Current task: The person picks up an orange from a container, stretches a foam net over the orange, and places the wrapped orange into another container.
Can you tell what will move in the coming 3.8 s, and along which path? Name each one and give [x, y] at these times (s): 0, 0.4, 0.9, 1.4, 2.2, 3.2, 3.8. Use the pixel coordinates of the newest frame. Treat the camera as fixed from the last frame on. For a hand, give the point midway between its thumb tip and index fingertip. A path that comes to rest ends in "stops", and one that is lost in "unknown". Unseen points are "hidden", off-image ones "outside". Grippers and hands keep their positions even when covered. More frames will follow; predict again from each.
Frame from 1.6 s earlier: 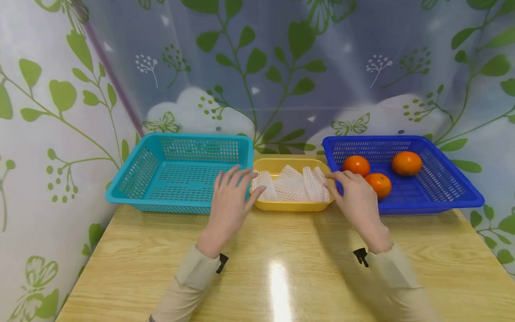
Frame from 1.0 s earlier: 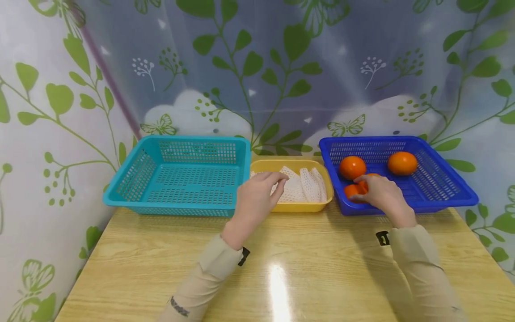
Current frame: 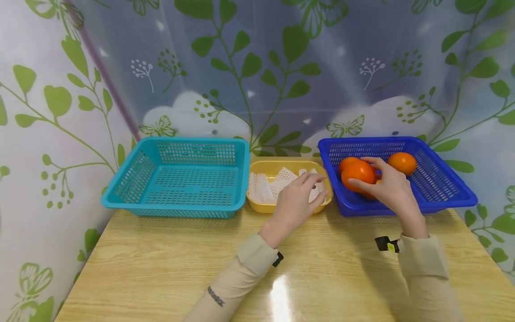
orange: [358, 176] [339, 180] [322, 178] [302, 194] [280, 225] [278, 237] [279, 238]
left hand: [324, 184] [334, 182] [319, 178] [301, 193] [283, 223] [282, 231] [282, 230]
right hand: [351, 169] [330, 174] [319, 175] [304, 189] [282, 219] [281, 220] [267, 184]

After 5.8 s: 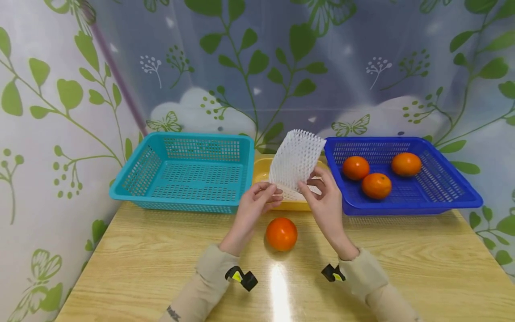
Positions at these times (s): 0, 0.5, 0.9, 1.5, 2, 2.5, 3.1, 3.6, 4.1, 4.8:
white foam net sleeve: [296, 160] [291, 169] [291, 179] [272, 194] [275, 192] [279, 194] [290, 208] [284, 215] [281, 228] [279, 234]
left hand: [276, 185] [274, 183] [271, 182] [278, 195] [278, 191] [278, 186] [284, 193] [273, 199] [269, 210] [264, 215]
right hand: [299, 175] [292, 185] [284, 192] [282, 193] [287, 193] [289, 191] [296, 197] [299, 205] [297, 216] [292, 221]

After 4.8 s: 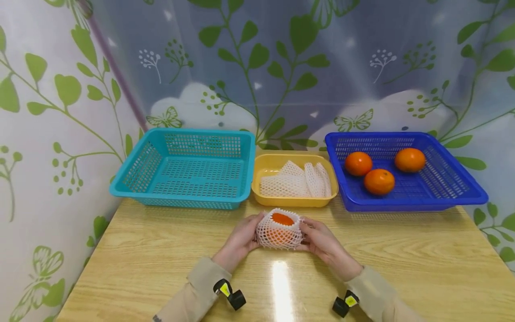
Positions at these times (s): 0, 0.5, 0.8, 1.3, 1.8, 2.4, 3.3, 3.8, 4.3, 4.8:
orange: [281, 230] [281, 221] [280, 222] [279, 219] [279, 221] [281, 213] [284, 206] [280, 201] [229, 154] [230, 179]
white foam net sleeve: [280, 231] [281, 223] [280, 223] [280, 221] [281, 223] [281, 215] [284, 210] [280, 205] [230, 158] [230, 180]
left hand: [265, 212] [267, 204] [267, 201] [272, 202] [275, 198] [271, 196] [282, 195] [284, 194] [233, 152] [229, 171]
right hand: [294, 218] [293, 206] [289, 208] [292, 202] [294, 204] [283, 207] [288, 202] [286, 202] [315, 180] [361, 162]

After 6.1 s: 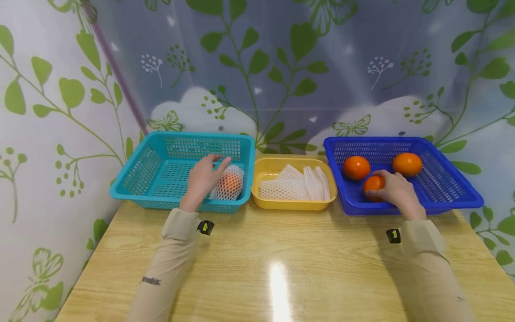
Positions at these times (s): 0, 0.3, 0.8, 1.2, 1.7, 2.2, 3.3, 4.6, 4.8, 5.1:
orange: [376, 187] [370, 173] [324, 178] [305, 181] [293, 211] [285, 227] [284, 234] stops
white foam net sleeve: [282, 189] [282, 189] [282, 189] [282, 189] [282, 189] [282, 189] [282, 189] [303, 160] [301, 162] [300, 176]
left hand: [229, 158] [244, 154] [296, 178] [298, 178] [292, 207] [286, 224] [287, 226] [288, 196] [286, 189] [278, 181]
right hand: [366, 181] [362, 166] [326, 166] [312, 174] [294, 205] [285, 222] [293, 179] [310, 171] [306, 177] [295, 187]

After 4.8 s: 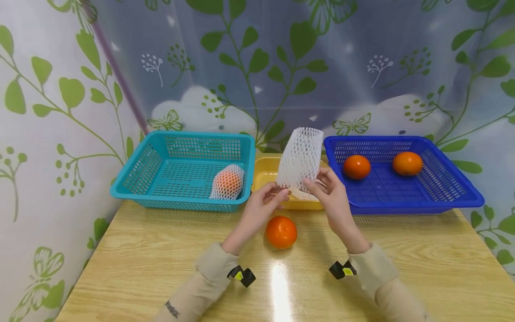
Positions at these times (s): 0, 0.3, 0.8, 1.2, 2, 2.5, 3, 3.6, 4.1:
orange: [281, 232] [281, 232] [281, 232] [281, 232] [281, 232] [281, 232] [281, 232] [278, 230] [280, 220]
white foam net sleeve: [299, 160] [300, 174] [294, 182] [298, 195] [286, 201] [282, 223] [280, 232] [278, 230] [280, 222]
left hand: [286, 188] [278, 180] [279, 178] [286, 183] [281, 195] [273, 203] [270, 211] [265, 208] [269, 199]
right hand: [306, 176] [295, 186] [300, 182] [295, 191] [298, 193] [297, 209] [293, 215] [291, 218] [292, 206]

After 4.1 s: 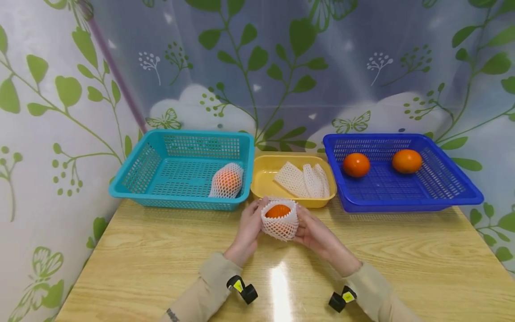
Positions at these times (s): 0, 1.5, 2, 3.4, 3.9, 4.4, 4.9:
orange: [279, 219] [278, 209] [294, 200] [287, 203] [234, 161] [196, 175] [200, 184]
white foam net sleeve: [279, 221] [278, 213] [294, 205] [287, 205] [236, 165] [197, 176] [200, 183]
left hand: [268, 198] [274, 195] [274, 191] [287, 192] [238, 156] [202, 168] [204, 171]
right hand: [291, 204] [298, 196] [294, 198] [290, 198] [301, 188] [328, 183] [335, 180]

